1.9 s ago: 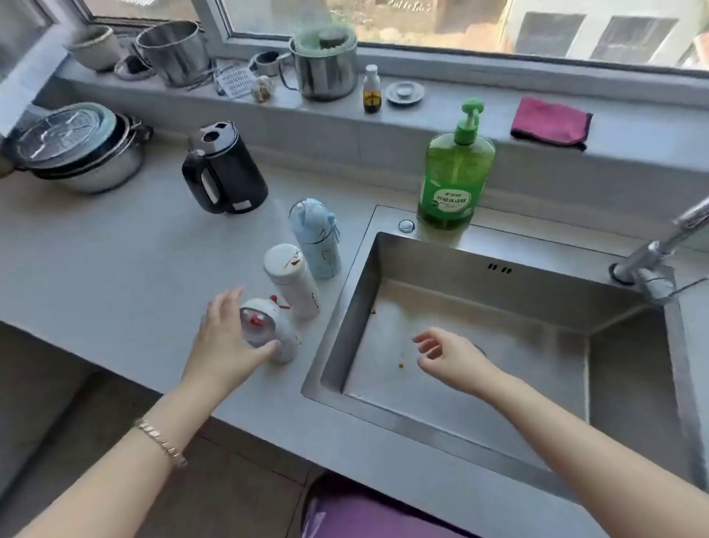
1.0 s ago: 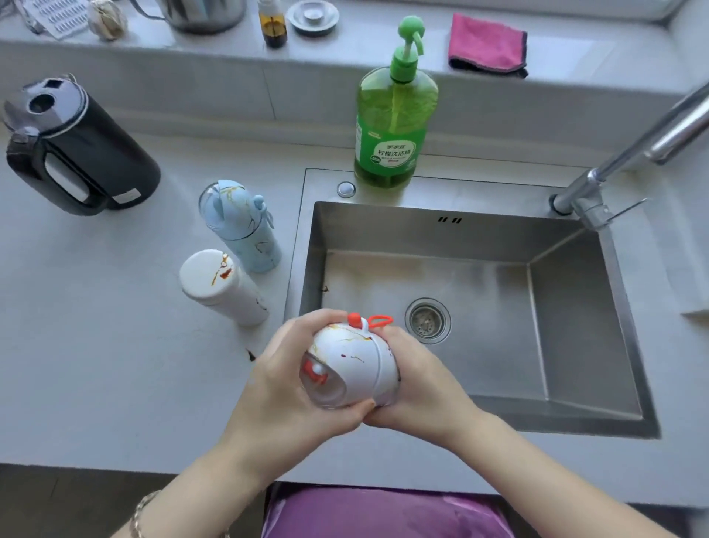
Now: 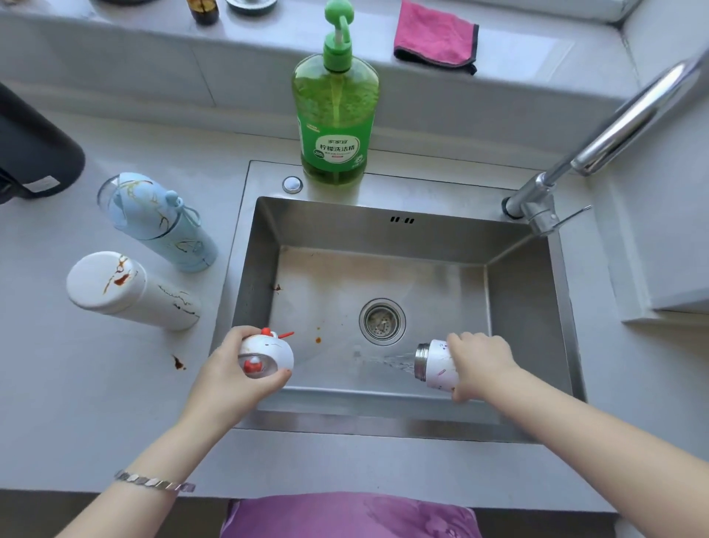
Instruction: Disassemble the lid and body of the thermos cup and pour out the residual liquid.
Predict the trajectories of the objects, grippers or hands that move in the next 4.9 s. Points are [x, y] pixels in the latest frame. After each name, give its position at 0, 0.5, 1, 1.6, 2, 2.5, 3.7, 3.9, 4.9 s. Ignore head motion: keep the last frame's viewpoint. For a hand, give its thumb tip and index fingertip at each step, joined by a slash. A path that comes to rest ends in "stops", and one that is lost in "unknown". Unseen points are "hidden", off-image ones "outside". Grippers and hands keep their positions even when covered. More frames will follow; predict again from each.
white domed lid with red loop: [266, 355] [253, 364] [160, 370] [105, 396] stops
short white thermos body: [441, 364] [452, 363] [332, 368] [168, 395] [157, 416] [154, 392] stops
flat white thermos lid: [104, 282] [104, 282] [104, 282] [104, 282] [104, 282] [107, 281] [242, 352] [249, 350] [85, 307]
tall white thermos body: [162, 304] [162, 304] [162, 304] [162, 304] [162, 304] [156, 309] [444, 360] [450, 357] [168, 290]
left hand: [290, 375]/[270, 340] [278, 382]/[256, 345] [197, 392]/[168, 344] [144, 429]/[91, 344] [140, 434]/[96, 361] [55, 408]/[42, 327] [273, 359]/[254, 317] [278, 359]/[261, 314] [116, 323]/[95, 293]
right hand: [453, 385]/[452, 345] [467, 380]/[463, 334] [327, 408]/[330, 349] [141, 434]/[151, 370] [147, 419]/[154, 353] [116, 322]/[140, 268] [441, 386]/[448, 345] [452, 382]/[455, 336] [154, 325]/[154, 268]

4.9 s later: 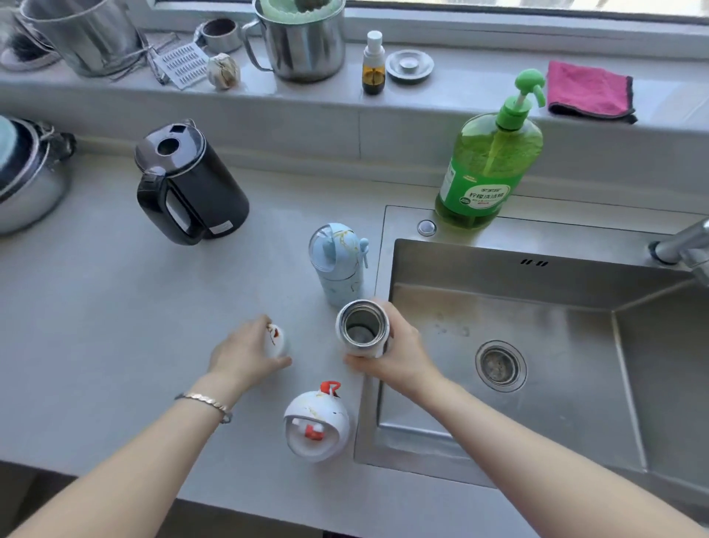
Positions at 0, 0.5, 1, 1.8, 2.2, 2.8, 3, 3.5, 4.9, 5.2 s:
flat white thermos lid: [274, 339] [291, 353] stops
light blue domed lid: [335, 250] [335, 250] [344, 256] [465, 220] [525, 304] [439, 341] [423, 330] [307, 245] [325, 302] [325, 302]
light blue thermos body: [342, 286] [342, 286] [352, 288] [467, 281] [572, 357] [597, 366] [608, 377] [424, 280] [371, 281] [371, 281]
left hand: [291, 355]/[270, 325] [307, 321]/[280, 275] [343, 284]/[351, 225] [481, 278]/[472, 188] [548, 340]/[527, 275] [464, 377]/[440, 306] [450, 365]/[423, 287] [323, 268]/[297, 229] [324, 257]/[319, 241] [508, 282]/[499, 279]
right hand: [348, 362]/[355, 310] [368, 361]/[371, 302] [456, 377]/[445, 350] [459, 316]/[482, 244] [603, 406]/[598, 346] [619, 384]/[597, 342] [615, 392]/[595, 348] [404, 312]/[423, 269] [449, 345]/[445, 329] [557, 343]/[548, 326]

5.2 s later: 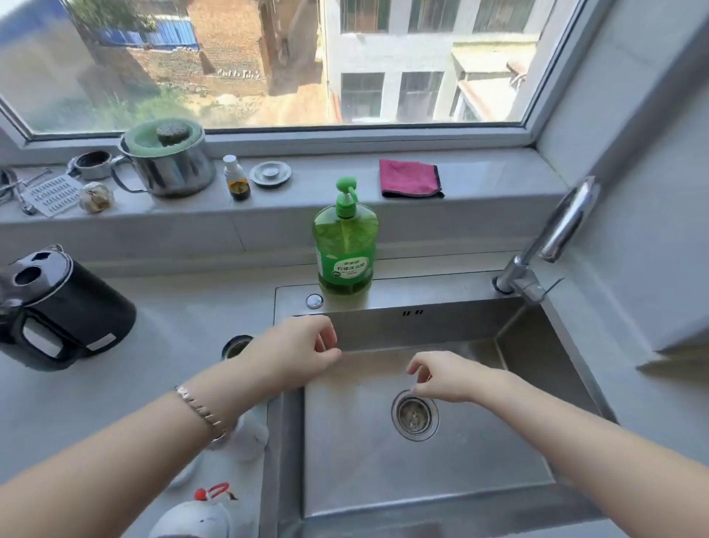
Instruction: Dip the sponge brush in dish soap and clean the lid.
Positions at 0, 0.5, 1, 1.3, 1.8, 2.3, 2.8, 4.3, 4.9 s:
yellow sponge brush with blue handle: hidden outside outside outside [530, 268] [411, 279] [367, 236] [407, 300] [478, 417]
left hand: [339, 345]/[335, 344] [571, 140]/[564, 140] [597, 105]/[588, 104] [574, 125]/[562, 129] [382, 296]/[379, 297] [336, 178]/[334, 166] [353, 181]/[355, 191] [331, 209]/[315, 181] [341, 477]/[361, 466]
right hand: [408, 385]/[405, 370] outside outside outside [541, 295]/[557, 310] [419, 284]/[411, 291] [370, 237]/[361, 235] [391, 294]/[376, 291] [427, 358]/[448, 389]

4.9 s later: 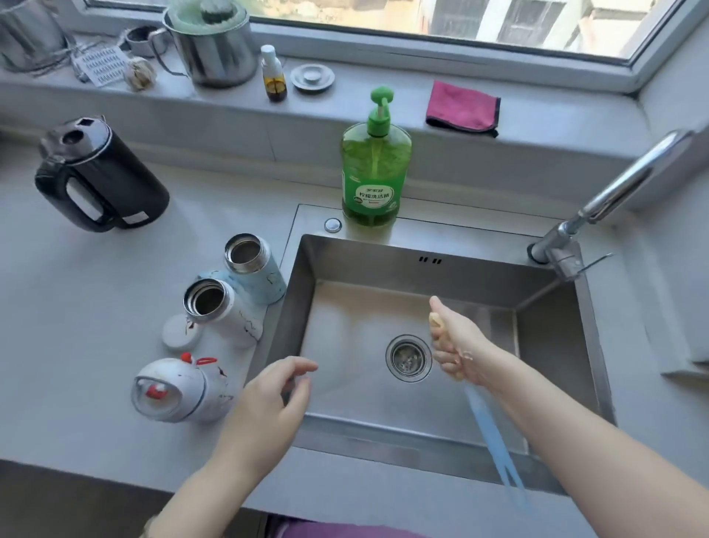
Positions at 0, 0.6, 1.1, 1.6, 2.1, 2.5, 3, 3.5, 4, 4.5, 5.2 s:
white domed lid with red loop: [166, 389] [166, 389] [159, 375] [319, 357] [395, 335] [410, 330] [413, 346] [411, 356] [409, 350] [413, 345] [398, 336]
yellow sponge brush with blue handle: [460, 366] [442, 366] [435, 369] [458, 374] [433, 346] [446, 319] [446, 319] [444, 329] [461, 368] [444, 337] [419, 349]
left hand: [305, 376]/[324, 371] [227, 382]/[227, 348] [191, 378]/[140, 344] [351, 388]/[319, 338] [422, 365]/[407, 327] [430, 371]/[411, 312] [428, 384]/[420, 312] [421, 392]/[421, 323] [431, 398]/[421, 324] [439, 383]/[437, 321] [437, 376]/[430, 321]
right hand: [426, 299]/[436, 332] [402, 328]/[408, 344] [394, 325]/[396, 348] [421, 328]/[426, 354] [422, 341]/[408, 330] [443, 310]/[443, 318] [443, 312]/[439, 326] [435, 326]/[435, 348] [453, 356]/[444, 360] [436, 333]/[428, 337] [408, 352]/[391, 336]

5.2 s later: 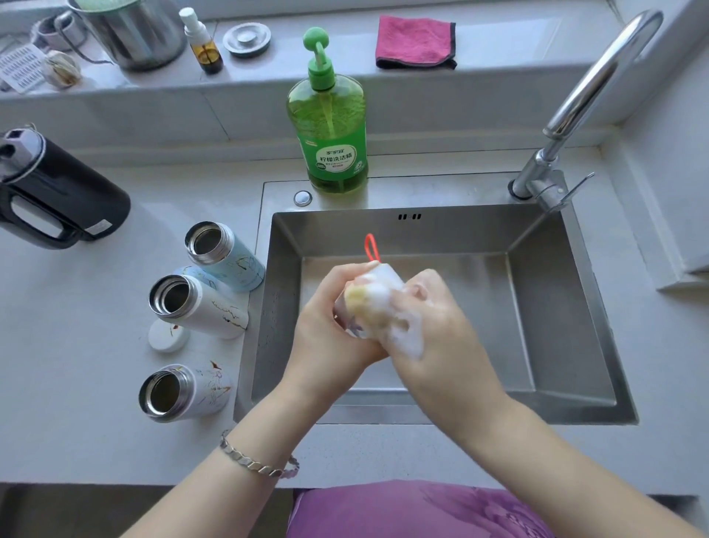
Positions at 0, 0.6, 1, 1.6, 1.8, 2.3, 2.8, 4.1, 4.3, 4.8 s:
white domed lid with red loop: [360, 300] [358, 295] [380, 300] [376, 305] [362, 300] [348, 313] [355, 318] [362, 312] [352, 300] [353, 318]
yellow sponge brush with blue handle: [377, 308] [393, 298] [430, 296] [427, 297] [422, 301] [404, 323] [396, 318] [416, 306] [413, 304] [396, 305]
left hand: [411, 333]/[392, 278] [405, 332]/[376, 267] [421, 335]/[385, 268] [408, 341]/[381, 276] [406, 333]/[374, 274] [390, 345]/[348, 292] [398, 355]/[363, 301] [393, 346]/[364, 295] [393, 325]/[357, 283] [394, 349]/[360, 299]
right hand: [367, 314]/[344, 300] [390, 302]/[372, 312] [417, 287]/[410, 302] [421, 307]/[405, 299] [411, 308]/[415, 309] [416, 321]/[400, 332] [413, 324]/[390, 324] [447, 342]/[434, 359] [446, 344]/[427, 350] [429, 343]/[409, 353]

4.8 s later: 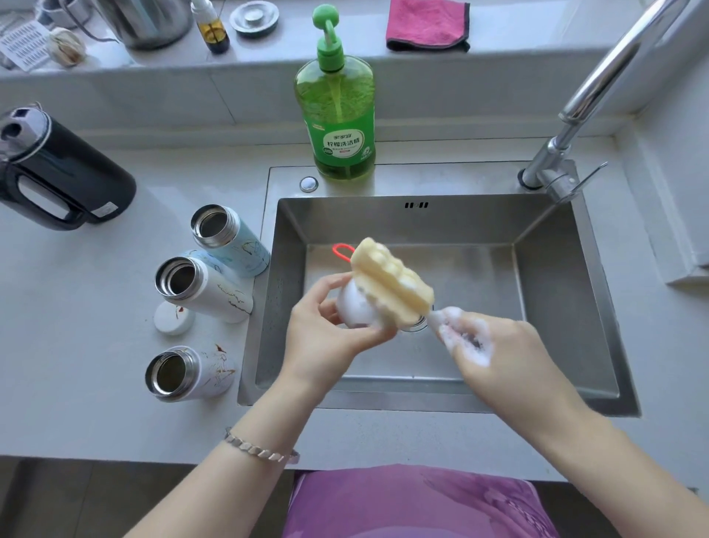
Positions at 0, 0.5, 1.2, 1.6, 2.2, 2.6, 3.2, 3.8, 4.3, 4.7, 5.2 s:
white domed lid with red loop: [359, 303] [360, 290] [361, 285] [359, 273] [347, 277] [358, 272] [355, 288] [356, 270] [356, 269] [369, 275] [362, 288]
yellow sponge brush with blue handle: [402, 291] [422, 294] [423, 288] [414, 276] [396, 280] [438, 270] [410, 285] [414, 274] [434, 266] [414, 265] [443, 273]
left hand: [399, 335]/[367, 284] [392, 323]/[361, 272] [387, 324]/[353, 264] [389, 288]/[356, 255] [362, 254]/[368, 256] [363, 283]/[356, 260] [385, 329]/[352, 268] [382, 302]/[349, 256] [354, 243]/[361, 265] [366, 240]/[376, 267] [384, 312]/[366, 262]
right hand: [435, 329]/[414, 339] [452, 338]/[456, 371] [449, 330]/[434, 346] [437, 322]/[428, 336] [438, 331]/[413, 291] [457, 310]/[438, 286] [431, 328]/[406, 300] [435, 321]/[412, 293] [455, 311]/[435, 281] [437, 320]/[418, 282] [455, 311]/[442, 289]

